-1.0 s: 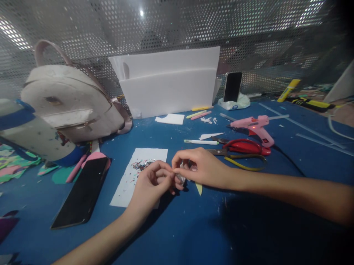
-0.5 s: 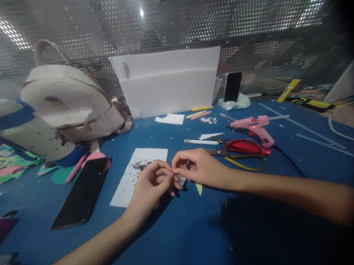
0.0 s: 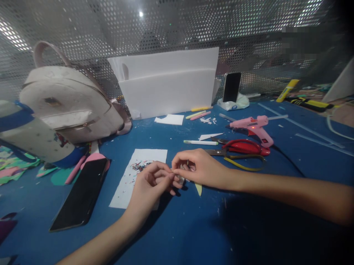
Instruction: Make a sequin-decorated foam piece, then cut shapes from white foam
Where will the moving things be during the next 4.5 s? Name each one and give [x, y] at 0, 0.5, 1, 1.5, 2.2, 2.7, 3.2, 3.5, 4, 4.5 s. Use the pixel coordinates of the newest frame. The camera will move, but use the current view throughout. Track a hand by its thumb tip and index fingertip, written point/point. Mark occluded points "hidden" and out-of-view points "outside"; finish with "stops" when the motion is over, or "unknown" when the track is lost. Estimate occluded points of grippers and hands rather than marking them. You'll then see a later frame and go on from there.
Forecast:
small clear plastic sequin bag: [180, 180] [179, 180] [177, 181] [176, 181] [172, 177] [173, 178] stops
right hand: [178, 172]/[175, 172] [178, 170]/[176, 170] [177, 172]/[176, 173] [177, 176]/[175, 175] [176, 175]/[174, 176] [176, 179]/[177, 180] [174, 181]/[175, 180] [174, 173]/[175, 173] [176, 173]/[176, 172] [178, 174]/[177, 176]

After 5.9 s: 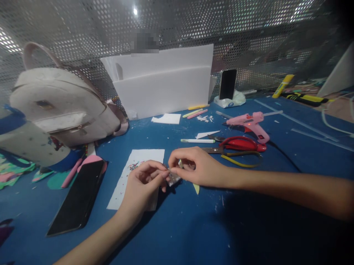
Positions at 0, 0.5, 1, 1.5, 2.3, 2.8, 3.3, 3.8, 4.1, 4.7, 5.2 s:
left hand: [169, 172]/[166, 171] [171, 174]/[168, 174] [170, 175]/[169, 176] [173, 176]/[167, 177] [171, 176]/[166, 169] [170, 173]/[163, 170] [170, 172]/[161, 170] [166, 171]/[158, 168] [165, 170]/[158, 168] [170, 174]/[167, 171] [170, 175]/[171, 175]
right hand: [174, 171]/[174, 173] [174, 173]/[172, 174] [175, 173]/[172, 174] [173, 175]/[172, 176] [172, 174]/[169, 173] [171, 179]/[170, 173] [172, 177]/[171, 173] [173, 171]/[171, 170] [171, 170]/[172, 169] [172, 170]/[171, 172] [172, 168]/[172, 170]

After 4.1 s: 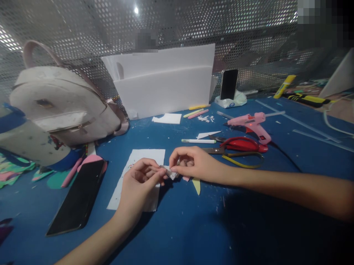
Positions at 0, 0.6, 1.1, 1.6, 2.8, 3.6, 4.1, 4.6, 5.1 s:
small clear plastic sequin bag: [171, 174] [176, 177] [177, 178] [176, 179] [175, 176] [176, 177] stops
left hand: [166, 170]/[159, 168] [171, 175]/[168, 171] [171, 175]/[172, 175] [171, 173]/[173, 174] [168, 172]/[168, 177] [170, 176]/[171, 176] [169, 173]/[169, 175] [169, 172]/[168, 174] [170, 174]/[169, 178]

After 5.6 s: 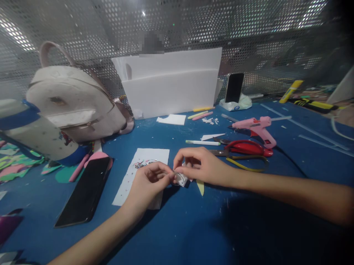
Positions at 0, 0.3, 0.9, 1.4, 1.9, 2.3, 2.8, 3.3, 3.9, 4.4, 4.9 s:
small clear plastic sequin bag: [181, 179] [180, 179] [182, 180] [183, 181] [181, 184] [182, 182] [182, 184] [178, 186] [177, 186] [176, 186] [182, 181]
left hand: [176, 174]/[174, 177] [176, 174]/[174, 176] [175, 173]/[175, 176] [176, 174]/[177, 177] [176, 174]/[173, 179] [177, 174]/[175, 180] [179, 176]/[176, 182] [177, 177]/[174, 183] [178, 177]/[175, 184] [177, 178]/[174, 184] [181, 181]/[177, 188]
right hand: [178, 170]/[177, 171] [179, 171]/[178, 172] [180, 171]/[179, 173] [180, 171]/[180, 173] [181, 172]/[181, 174] [180, 171]/[180, 172] [178, 174]/[180, 176] [179, 180]/[182, 179] [182, 178]/[182, 179] [181, 181]/[182, 180] [180, 174]/[180, 173]

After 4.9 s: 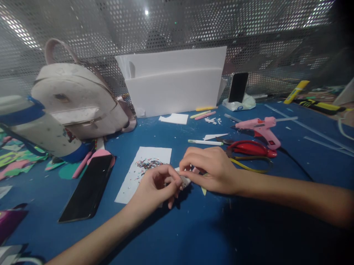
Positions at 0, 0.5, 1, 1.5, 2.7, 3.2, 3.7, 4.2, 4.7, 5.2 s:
small clear plastic sequin bag: [185, 180] [181, 179] [181, 183] [181, 182] [182, 189] [181, 186] stops
left hand: [184, 180]/[180, 187] [177, 175]/[177, 179] [171, 178]/[175, 179] [169, 188]/[176, 181] [176, 196]/[177, 191] [176, 197]/[179, 191] [173, 184]/[180, 181] [175, 174]/[178, 180] [177, 171]/[176, 178] [176, 175]/[177, 181]
right hand: [183, 173]/[184, 172] [181, 173]/[181, 178] [179, 179]/[181, 181] [180, 180]/[180, 186] [179, 188]/[181, 189] [179, 189]/[180, 188] [181, 183]/[184, 180] [180, 179]/[181, 177] [179, 178]/[182, 176] [180, 174]/[181, 174]

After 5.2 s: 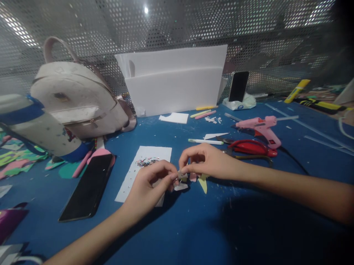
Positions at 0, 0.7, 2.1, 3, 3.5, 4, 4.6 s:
left hand: [177, 174]/[178, 180] [178, 172]/[175, 178] [178, 171]/[172, 169] stops

